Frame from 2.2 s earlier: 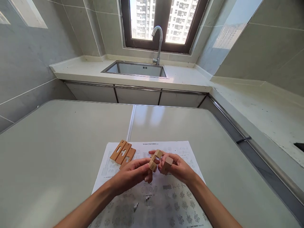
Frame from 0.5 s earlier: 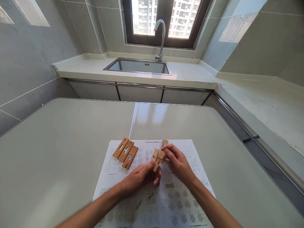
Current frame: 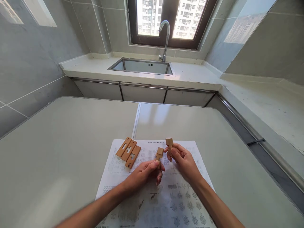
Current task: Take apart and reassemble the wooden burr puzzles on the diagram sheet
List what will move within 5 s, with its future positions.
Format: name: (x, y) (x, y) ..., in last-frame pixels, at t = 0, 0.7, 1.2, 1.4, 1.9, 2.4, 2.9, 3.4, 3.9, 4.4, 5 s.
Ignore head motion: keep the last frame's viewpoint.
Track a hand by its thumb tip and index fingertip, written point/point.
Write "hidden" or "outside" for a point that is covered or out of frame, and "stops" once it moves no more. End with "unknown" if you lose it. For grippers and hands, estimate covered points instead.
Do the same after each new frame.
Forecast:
light wooden burr puzzle: (160, 155) (160, 152) (158, 155) (158, 155) (159, 156) (159, 156) (159, 156) (158, 156) (159, 156) (159, 156) (153, 153)
left hand: (159, 161)/(163, 173) (157, 157)/(162, 169) (159, 161)/(159, 177) (160, 162)/(160, 180) (163, 165)/(159, 184) (162, 165)/(159, 183) (162, 165)/(158, 183) (162, 166)/(158, 185) (163, 166)/(159, 184) (163, 166)/(159, 186) (157, 158)/(158, 172)
right hand: (171, 149)/(167, 148) (170, 152)/(160, 149) (163, 161)/(164, 157) (163, 160)/(164, 157) (164, 159)/(166, 157) (164, 159)/(165, 155) (163, 159)/(164, 155) (164, 159)/(165, 156) (165, 160)/(165, 156) (165, 160)/(165, 156) (163, 160)/(163, 150)

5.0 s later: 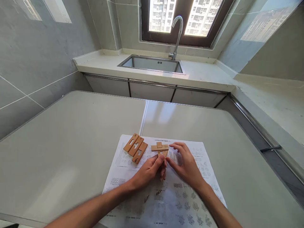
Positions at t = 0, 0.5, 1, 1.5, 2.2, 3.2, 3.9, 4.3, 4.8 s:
light wooden burr puzzle: (160, 149) (159, 148) (160, 148) (160, 150) (163, 153) (160, 151) (165, 157) (166, 159) (167, 162)
left hand: (164, 154)/(164, 168) (163, 153)/(164, 167) (163, 153)/(166, 166) (166, 159)/(162, 171) (168, 163)/(161, 174) (167, 159)/(164, 169) (172, 168)/(165, 181) (173, 170)/(164, 185) (171, 175)/(164, 188)
right hand: (169, 157)/(169, 147) (166, 160)/(166, 154) (171, 154)/(171, 150) (173, 158)/(170, 153) (173, 159)/(170, 155) (177, 154)/(174, 149) (171, 159)/(169, 157) (172, 162)/(174, 167) (173, 162)/(177, 174)

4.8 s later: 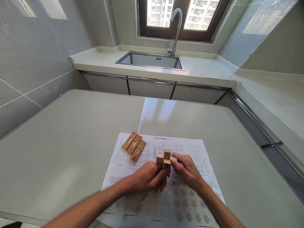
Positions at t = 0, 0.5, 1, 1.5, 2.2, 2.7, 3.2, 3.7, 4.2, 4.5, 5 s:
light wooden burr puzzle: (166, 160) (179, 141) (196, 139) stops
brown wooden slat with long slot: (129, 141) (129, 141) (129, 141) (129, 141) (129, 141) (130, 141) (137, 150) (156, 191) (154, 184) (157, 178) (159, 184)
brown wooden slat with notched slot: (134, 144) (134, 144) (134, 144) (134, 144) (134, 144) (135, 147) (141, 158) (164, 215) (165, 214) (164, 212) outside
brown wooden slat with side opening: (138, 151) (138, 151) (138, 151) (138, 151) (138, 151) (137, 153) (144, 162) (167, 210) (167, 212) (168, 198) (169, 210)
left hand: (169, 173)/(163, 185) (171, 171)/(167, 176) (171, 172)/(168, 177) (170, 174)/(168, 178) (169, 174)/(167, 177) (138, 160)/(136, 144) (138, 174)/(144, 159) (160, 225)/(167, 207) (156, 194)/(152, 187) (153, 187)/(149, 185) (152, 192)/(148, 193)
right hand: (171, 159)/(176, 171) (183, 142)/(183, 155) (192, 140)/(195, 143) (182, 144)/(184, 149) (172, 151)/(174, 154) (161, 165)/(165, 164) (176, 214)/(176, 213) (180, 217)/(180, 214) (172, 219)/(176, 198) (160, 207)/(173, 187) (165, 216)/(172, 208)

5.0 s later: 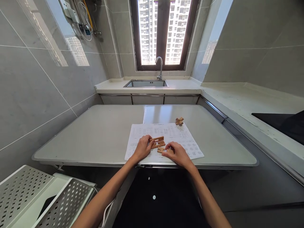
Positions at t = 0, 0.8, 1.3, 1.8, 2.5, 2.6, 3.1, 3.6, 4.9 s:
brown wooden slat with long slot: (158, 139) (153, 137) (155, 135) (156, 136) (154, 135) (154, 135) (159, 140) (160, 140) (158, 137)
brown wooden slat with side opening: (164, 151) (161, 138) (158, 140) (158, 140) (157, 138) (157, 138) (156, 136) stops
left hand: (154, 140)/(152, 143) (153, 138)/(155, 138) (153, 139)/(152, 139) (153, 141)/(153, 140) (152, 139)/(151, 139) (152, 139)/(151, 139) (156, 145)/(156, 144) (155, 144)/(155, 143) (153, 142)/(156, 137)
right hand: (162, 153)/(166, 150) (162, 139)/(160, 144) (160, 140)/(160, 146) (159, 141)/(159, 145) (159, 142)/(161, 150) (160, 142)/(161, 150) (157, 143)/(160, 151) stops

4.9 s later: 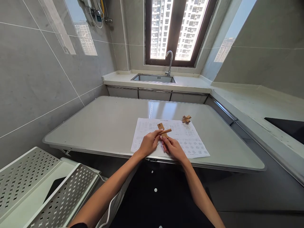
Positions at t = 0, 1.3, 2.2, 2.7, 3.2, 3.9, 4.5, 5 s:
brown wooden slat with long slot: (164, 132) (159, 127) (159, 131) (157, 134) (158, 134) (162, 129) (160, 128) (175, 129)
brown wooden slat with notched slot: hidden (168, 130) (172, 132) (163, 132) (161, 133) (160, 131) (160, 129) (175, 129)
brown wooden slat with side opening: (162, 130) (158, 129) (159, 133) (159, 135) (159, 135) (161, 132) (160, 130) (175, 129)
left hand: (159, 136)/(163, 131) (156, 132)/(159, 128) (156, 131)/(154, 135) (157, 133)/(154, 135) (157, 131)/(158, 133) (167, 142)/(161, 132) (163, 136)/(160, 133) (155, 129)/(155, 128)
right hand: (164, 137)/(164, 145) (172, 134)/(171, 137) (175, 130)/(173, 133) (167, 128)/(164, 126) (160, 131)/(160, 133) (163, 131)/(161, 131) (164, 131)/(166, 134) (175, 133)/(177, 134)

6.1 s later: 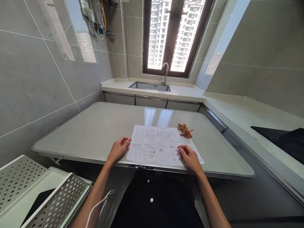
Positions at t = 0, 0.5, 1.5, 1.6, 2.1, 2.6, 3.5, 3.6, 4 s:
right hand: (178, 148)/(178, 149) (179, 147)/(179, 149) (180, 148)/(179, 150) (180, 147)/(179, 150) (180, 147)/(179, 149) (180, 147)/(180, 149) (180, 148)/(180, 150) (180, 148)/(179, 150) (174, 139)/(175, 141)

